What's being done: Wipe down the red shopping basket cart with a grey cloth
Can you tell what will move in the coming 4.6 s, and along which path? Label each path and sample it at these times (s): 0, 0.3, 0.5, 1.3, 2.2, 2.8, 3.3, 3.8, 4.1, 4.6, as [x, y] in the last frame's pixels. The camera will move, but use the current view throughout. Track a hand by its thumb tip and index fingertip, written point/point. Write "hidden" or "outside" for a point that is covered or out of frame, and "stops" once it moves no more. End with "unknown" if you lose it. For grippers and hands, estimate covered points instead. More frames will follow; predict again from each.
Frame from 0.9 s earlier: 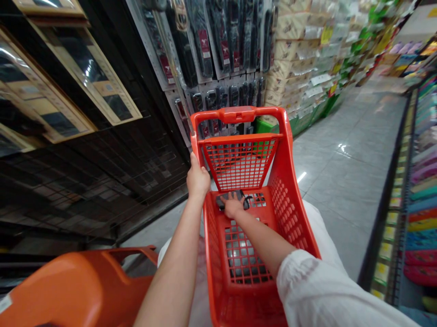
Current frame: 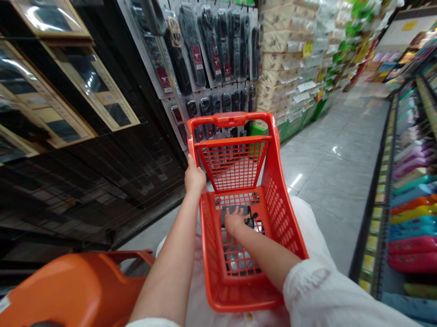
grey cloth: [236, 215] [244, 211] [225, 207] [226, 185] [228, 152] [220, 159] [214, 170] [218, 157] [231, 156] [250, 171]
red shopping basket cart: [240, 209] [242, 210] [241, 209] [238, 210] [235, 203] stops
left hand: [199, 169]/[189, 154] [199, 170]/[189, 154] [197, 170]/[186, 156] [196, 163]/[185, 150] [193, 162]/[187, 153] stops
right hand: [230, 225]/[227, 209] [239, 214]/[237, 203] [218, 214]/[214, 207] [229, 182]/[225, 175] [228, 164]/[217, 150] [213, 165]/[213, 153] [210, 178]/[201, 173] [213, 165]/[205, 159] [231, 162]/[221, 156] [244, 182]/[245, 167]

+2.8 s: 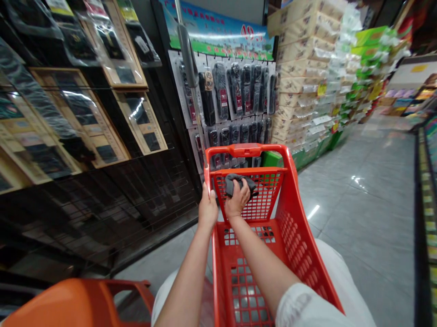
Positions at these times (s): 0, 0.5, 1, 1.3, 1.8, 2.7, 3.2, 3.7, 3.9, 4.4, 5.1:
grey cloth: [240, 186] [231, 197] [238, 185] [250, 185] [269, 201] [262, 206] [250, 178] [244, 217] [238, 206] [229, 185] [246, 219]
right hand: [231, 192]/[233, 180] [227, 205]/[218, 199] [232, 193]/[225, 186] [250, 190]/[241, 184] [263, 213]/[264, 196] [254, 219]/[255, 200] [244, 193]/[244, 174] [245, 228]/[237, 214] [242, 205]/[242, 191] [227, 192]/[217, 184] [242, 226]/[239, 226]

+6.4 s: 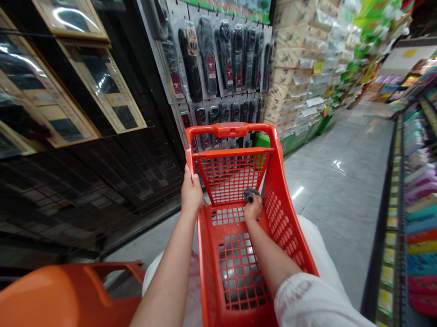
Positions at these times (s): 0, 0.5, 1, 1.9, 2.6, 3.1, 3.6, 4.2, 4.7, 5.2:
grey cloth: [252, 195] [226, 197] [246, 188] [221, 174] [253, 190] [221, 165] [229, 203] [223, 220] [223, 220] [218, 230]
right hand: [252, 203]/[251, 194] [223, 202]/[218, 199] [250, 175]/[252, 175] [221, 182]/[212, 174] [256, 188]/[260, 186] [219, 168]/[221, 160] [223, 206]/[220, 207] [220, 235]/[210, 225] [221, 234]/[209, 225] unknown

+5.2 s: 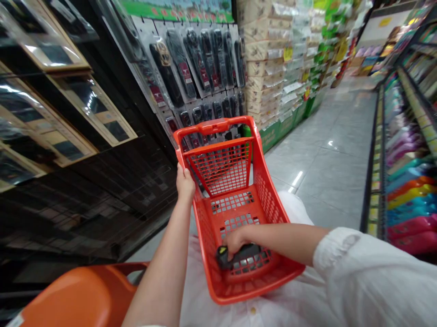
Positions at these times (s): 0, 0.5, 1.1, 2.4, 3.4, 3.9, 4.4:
grey cloth: [217, 216] [212, 227] [204, 210] [195, 214] [221, 234] [207, 226] [216, 245]

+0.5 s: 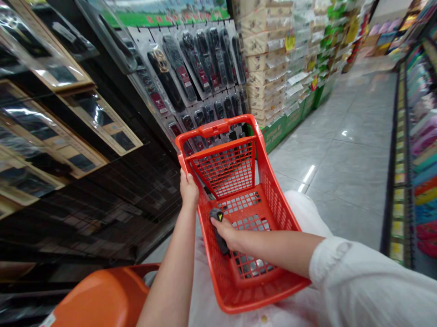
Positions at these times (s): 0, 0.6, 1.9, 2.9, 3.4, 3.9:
grey cloth: [219, 231] [211, 214] [201, 219] [228, 239] [214, 230] [223, 250]
right hand: [210, 218]/[208, 219] [208, 222]/[203, 212] [204, 228]/[193, 219] [218, 230]/[209, 226] [213, 229]/[206, 226] [219, 243]/[212, 237]

